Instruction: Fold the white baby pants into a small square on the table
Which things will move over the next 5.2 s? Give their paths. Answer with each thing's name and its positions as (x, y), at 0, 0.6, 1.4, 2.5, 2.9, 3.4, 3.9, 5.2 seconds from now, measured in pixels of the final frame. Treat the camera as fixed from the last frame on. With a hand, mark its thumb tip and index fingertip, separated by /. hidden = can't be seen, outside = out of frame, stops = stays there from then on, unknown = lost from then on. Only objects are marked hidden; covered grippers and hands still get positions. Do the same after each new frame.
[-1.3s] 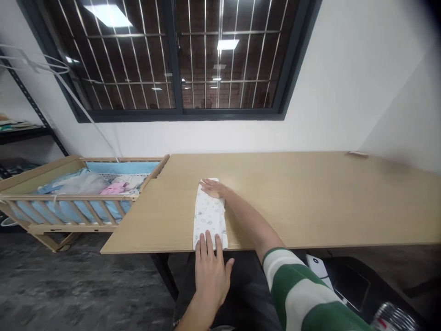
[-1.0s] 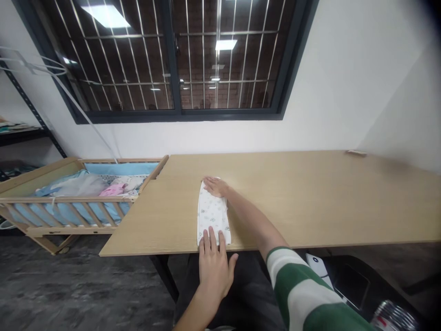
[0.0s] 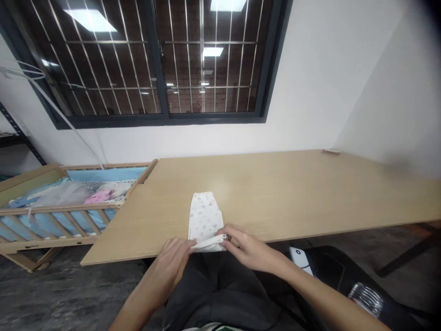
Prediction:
white patterned baby pants: (205, 222) (206, 209) (204, 207) (206, 211) (207, 227) (210, 214) (205, 213) (204, 212)
left hand: (190, 254)/(199, 247) (199, 190)/(197, 192) (217, 237)/(210, 225) (195, 226)/(197, 228) (193, 256)/(195, 239) (198, 212)/(195, 216) (210, 213)/(200, 198) (201, 214)/(192, 205)
right hand: (223, 241)/(216, 241) (213, 194)/(214, 188) (195, 221)/(188, 214) (218, 244)/(212, 220) (226, 248)/(216, 239) (222, 208)/(223, 210) (213, 212)/(207, 200) (207, 194)/(208, 186)

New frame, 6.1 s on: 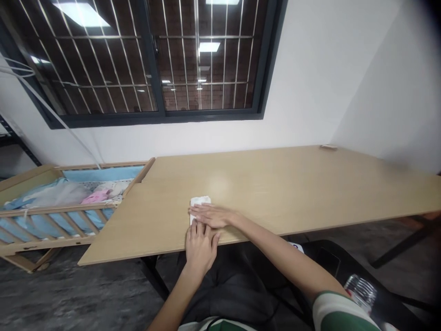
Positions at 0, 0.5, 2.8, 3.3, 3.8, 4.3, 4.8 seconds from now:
white patterned baby pants: (201, 207) (201, 212) (122, 307) (122, 312) (165, 246) (208, 223) (210, 223)
right hand: (196, 220)/(187, 213) (198, 201)/(194, 194) (124, 284)/(125, 289) (160, 282)/(149, 282) (211, 207)/(198, 201) (228, 188)/(223, 185) (223, 200)/(222, 202)

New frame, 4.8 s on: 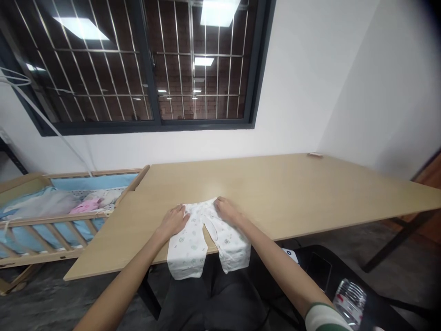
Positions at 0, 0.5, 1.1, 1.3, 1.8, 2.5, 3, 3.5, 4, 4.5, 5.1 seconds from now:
white patterned baby pants: (205, 230) (202, 214) (198, 213) (199, 213) (199, 211) (187, 221) (185, 225) (183, 218) (183, 225) (187, 222) (188, 222)
left hand: (188, 212)/(186, 208) (189, 202)/(187, 195) (236, 240)/(227, 235) (240, 246)/(231, 238) (233, 243)/(235, 239) (184, 248)/(188, 246) (174, 252)/(173, 248) (196, 265)/(188, 248) (200, 265)/(187, 242) (205, 260)/(190, 238) (197, 260)/(190, 243)
right hand: (217, 206)/(216, 207) (216, 195)/(213, 195) (215, 190)/(215, 187) (215, 191)/(215, 190) (213, 184)/(214, 185) (185, 184)/(186, 178) (177, 187)/(177, 184) (166, 250)/(154, 240) (175, 212)/(172, 204) (181, 195)/(180, 188) (182, 199)/(177, 193)

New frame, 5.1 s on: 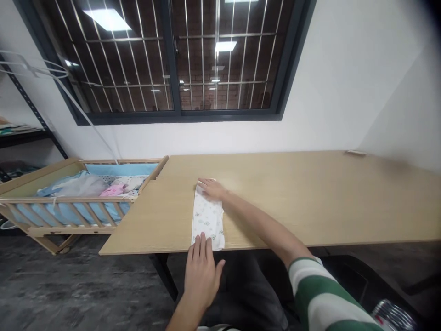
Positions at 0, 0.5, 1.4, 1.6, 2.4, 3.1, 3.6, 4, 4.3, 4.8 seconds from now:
white patterned baby pants: (208, 216) (209, 216) (209, 204) (209, 204) (209, 203) (209, 205) (209, 203) (211, 213) (212, 204) (210, 202)
left hand: (218, 256)/(211, 238) (188, 258)/(207, 250) (208, 189)/(204, 186) (207, 189)/(204, 186) (226, 231)/(215, 217) (216, 227)/(211, 216) (199, 216)/(201, 218) (201, 231)/(200, 225) (198, 200)/(198, 199) (217, 204)/(208, 194)
right hand: (202, 192)/(197, 185) (224, 254)/(208, 248) (215, 187)/(213, 186) (215, 189)/(212, 187) (198, 208)/(192, 200) (204, 192)/(201, 184) (218, 227)/(214, 216) (225, 219)/(220, 216) (224, 198)/(224, 191) (215, 206)/(209, 195)

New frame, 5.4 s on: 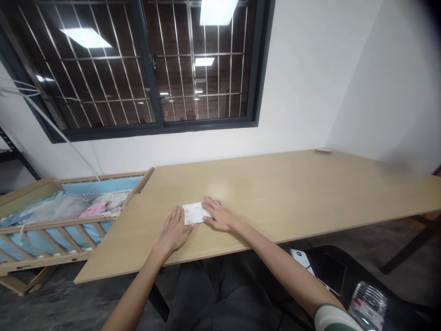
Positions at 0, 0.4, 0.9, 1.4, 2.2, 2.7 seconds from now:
white patterned baby pants: (195, 213) (197, 209) (200, 205) (203, 214) stops
left hand: (194, 222)/(185, 208) (189, 218)/(191, 208) (192, 213)/(185, 206) (198, 223)/(195, 220) (219, 235)/(207, 221) (213, 230)/(204, 219)
right hand: (204, 217)/(201, 203) (208, 213)/(201, 204) (203, 191)/(205, 183) (203, 201)/(202, 194) (197, 216)/(190, 208) (200, 197)/(198, 190)

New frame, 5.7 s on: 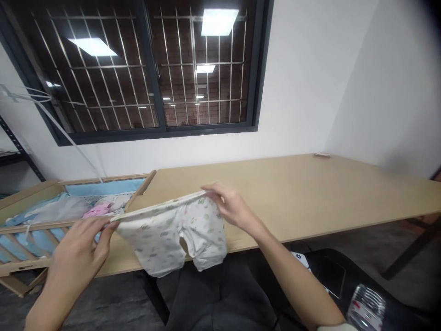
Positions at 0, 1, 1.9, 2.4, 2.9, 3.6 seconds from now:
white patterned baby pants: (176, 234) (205, 233) (206, 222) (204, 220) (196, 220) (192, 228)
left hand: (114, 227)/(117, 222) (191, 206)/(189, 201) (221, 212)/(217, 215) (243, 245)/(240, 247) (208, 237)/(213, 238) (174, 254)/(177, 254)
right hand: (208, 195)/(200, 190) (220, 203)/(216, 203) (217, 190)/(219, 187) (216, 191)/(219, 189) (199, 183)/(202, 178) (181, 192)/(182, 189)

